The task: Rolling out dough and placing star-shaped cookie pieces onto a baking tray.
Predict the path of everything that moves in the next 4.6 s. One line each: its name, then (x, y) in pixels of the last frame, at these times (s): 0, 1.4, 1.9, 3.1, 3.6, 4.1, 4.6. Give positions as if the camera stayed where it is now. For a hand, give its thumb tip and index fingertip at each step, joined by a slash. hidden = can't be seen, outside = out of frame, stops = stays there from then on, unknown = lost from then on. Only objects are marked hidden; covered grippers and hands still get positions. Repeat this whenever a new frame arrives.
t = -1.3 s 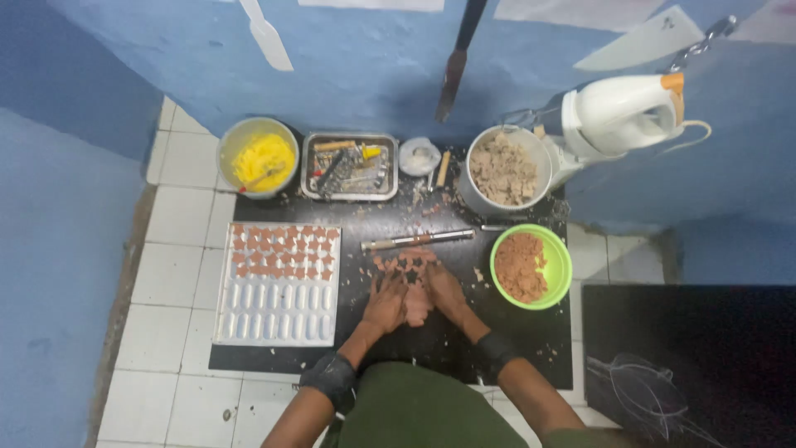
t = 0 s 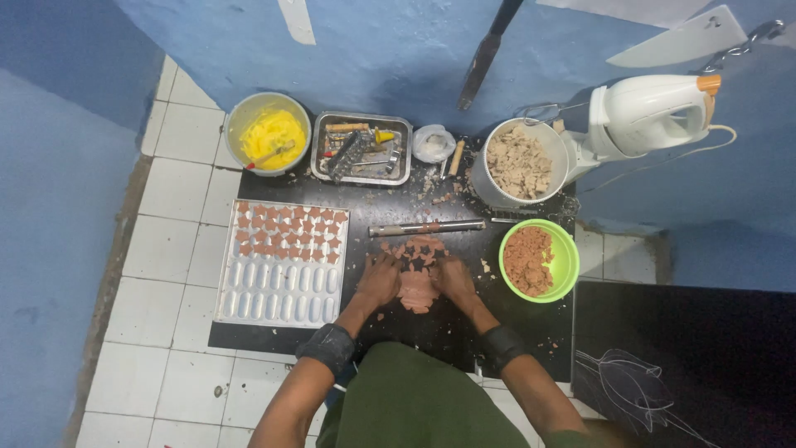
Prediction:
small metal star cookie cutter: (432, 266) (348, 272) (383, 284) (397, 274) stops
left hand: (395, 277)/(398, 265) (332, 268)/(330, 264) (327, 265)/(326, 259) (378, 307)/(384, 283) (379, 308)/(381, 281) (376, 290)/(381, 274) (375, 286)/(377, 270)
right hand: (434, 267)/(438, 265) (349, 280)/(351, 263) (379, 294)/(380, 276) (397, 278)/(399, 269) (400, 273)/(402, 268) (405, 276)/(402, 269) (396, 279)/(404, 262)

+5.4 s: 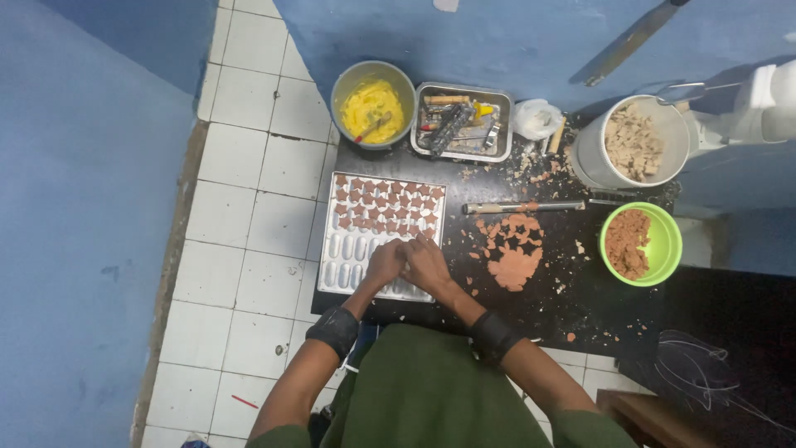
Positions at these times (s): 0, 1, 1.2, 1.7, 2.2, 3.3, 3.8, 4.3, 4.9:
small metal star cookie cutter: (405, 254) (447, 280) (476, 274) (507, 263) (509, 262) (469, 263) (399, 252) (438, 275) (480, 270)
star-shaped dough piece: hidden hidden hidden hidden hidden (466, 262) (398, 252) (387, 244) (389, 245)
left hand: (405, 252)/(404, 247) (390, 250)/(393, 235) (395, 250)/(397, 234) (459, 265)/(461, 259) (475, 276)/(476, 270) (467, 259)/(468, 254) (396, 252)/(394, 249) (381, 245)/(383, 235) (397, 255)/(399, 246)
right hand: (401, 271)/(401, 251) (444, 289)/(452, 277) (474, 284)/(481, 272) (507, 264)/(511, 258) (509, 268)/(507, 265) (470, 273)/(469, 253) (396, 262)/(395, 245) (431, 278)/(440, 269) (480, 278)/(483, 256)

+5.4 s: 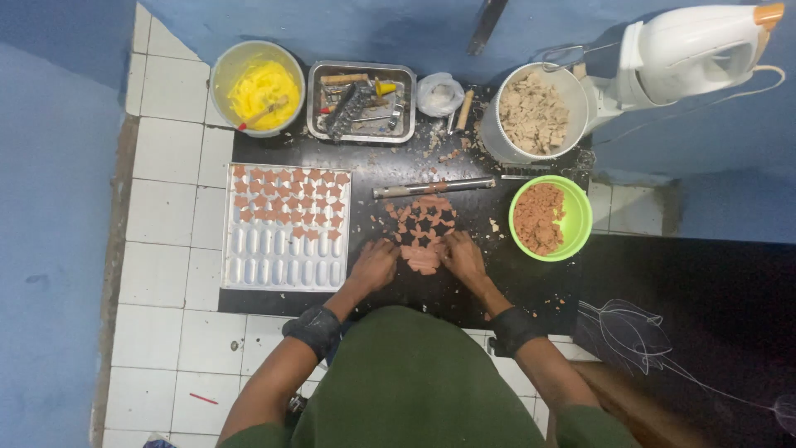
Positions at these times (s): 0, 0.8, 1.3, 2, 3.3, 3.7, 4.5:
small metal star cookie cutter: (442, 249) (446, 244) (443, 241) (382, 249) (332, 239) (355, 247) (414, 256)
star-shaped dough piece: hidden hidden hidden (381, 247) (289, 226) stops
left hand: (391, 264)/(395, 254) (403, 274)/(408, 264) (401, 269)/(405, 258) (382, 244)/(382, 241) (285, 229)/(285, 219) (292, 233)/(294, 226) (382, 270)/(386, 258)
right hand: (443, 252)/(444, 240) (444, 247)/(445, 243) (443, 246)/(445, 241) (382, 256)/(380, 238) (334, 251)/(331, 232) (355, 252)/(350, 240) (418, 258)/(417, 244)

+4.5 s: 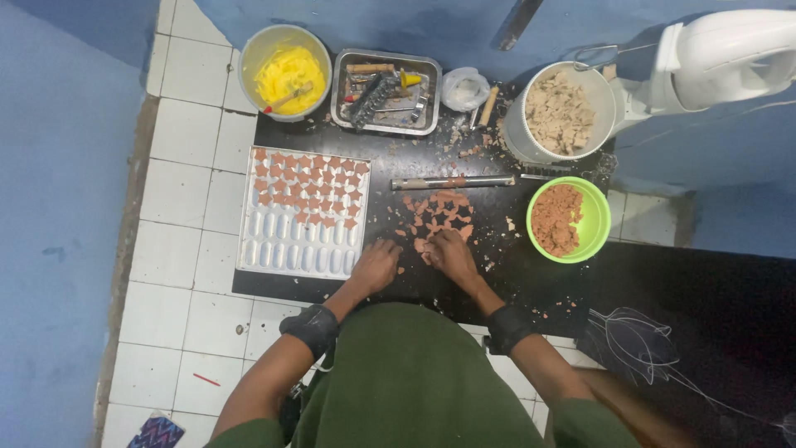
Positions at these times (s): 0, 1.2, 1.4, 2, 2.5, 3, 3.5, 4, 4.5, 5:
small metal star cookie cutter: (427, 250) (430, 244) (433, 246) (429, 244) (393, 239) (316, 227) (351, 238) (360, 242) (433, 248) (444, 249)
star-shaped dough piece: hidden hidden hidden hidden (392, 239) (319, 229) (295, 212) (292, 212) stops
left hand: (394, 262)/(398, 250) (416, 268)/(423, 247) (401, 262)/(402, 247) (395, 273)/(397, 258) (392, 233)/(397, 226) (319, 233)/(320, 235) (289, 213)/(288, 204) (285, 222)/(288, 211) (361, 245)/(368, 237) (415, 277)/(431, 253)
right hand: (430, 252)/(430, 238) (436, 252)/(434, 235) (437, 254)/(431, 238) (431, 257)/(433, 241) (391, 245)/(394, 230) (317, 237)/(314, 214) (348, 243)/(353, 218) (358, 248)/(365, 234) (427, 249)/(439, 240) (446, 257)/(445, 242)

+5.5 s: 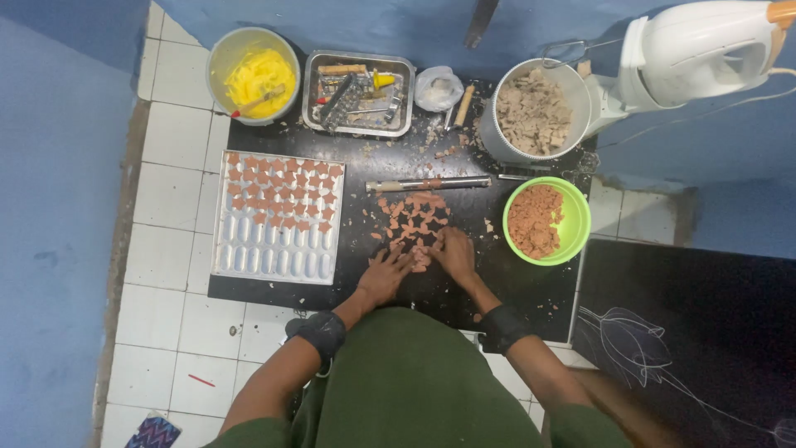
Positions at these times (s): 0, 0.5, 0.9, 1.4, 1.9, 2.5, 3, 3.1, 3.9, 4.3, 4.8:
small metal star cookie cutter: (434, 246) (433, 244) (422, 254) (412, 248) (362, 245) (261, 227) (302, 236) (305, 237) (398, 247) (441, 241) (461, 229)
star-shaped dough piece: hidden hidden hidden hidden (369, 243) (278, 228) (256, 215) (255, 215) (237, 218) stops
left hand: (394, 284)/(413, 259) (404, 283)/(414, 260) (388, 272)/(397, 252) (372, 274)/(371, 263) (356, 242)/(360, 231) (267, 234)/(264, 224) (240, 218)/(242, 210) (239, 222)/(240, 211) (301, 239)/(304, 229) (377, 269)/(378, 243) (418, 265)/(425, 239)
right hand: (425, 250)/(440, 240) (422, 254)/(440, 240) (424, 260)/(422, 247) (415, 249)/(418, 239) (358, 254)/(365, 234) (257, 240)/(258, 221) (296, 247)/(300, 225) (300, 247)/(308, 227) (391, 256)/(400, 246) (436, 249)/(442, 235) (455, 242)/(457, 228)

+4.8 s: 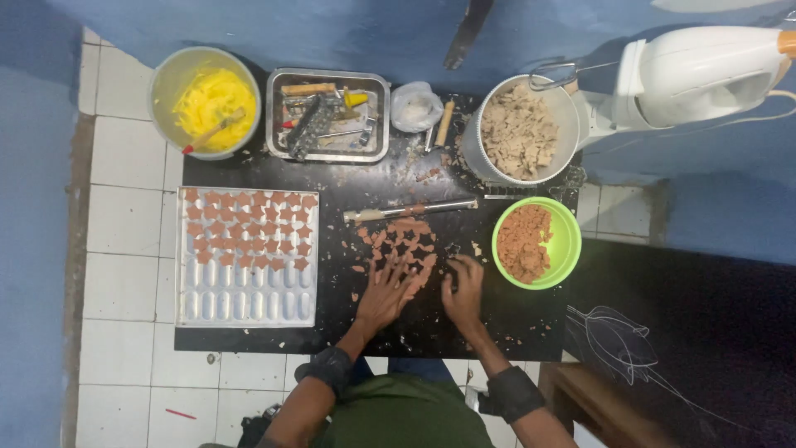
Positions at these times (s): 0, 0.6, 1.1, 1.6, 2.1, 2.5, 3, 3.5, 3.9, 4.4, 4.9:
green bowl of brown dough: (536, 243) (532, 242) (510, 248) (506, 243) (506, 246) (508, 249) (510, 250) (506, 246) stops
left hand: (410, 296)/(415, 268) (414, 272)/(416, 245) (418, 260)/(416, 234) stops
right hand: (449, 273)/(450, 259) (495, 255)/(538, 230) (479, 266)/(514, 238) (485, 258)/(499, 245) (498, 255)/(509, 235) (495, 268)/(519, 239) (515, 253)/(518, 244) (474, 254)/(515, 236) (494, 251)/(517, 230) (492, 248)/(511, 230) (491, 228)/(515, 228)

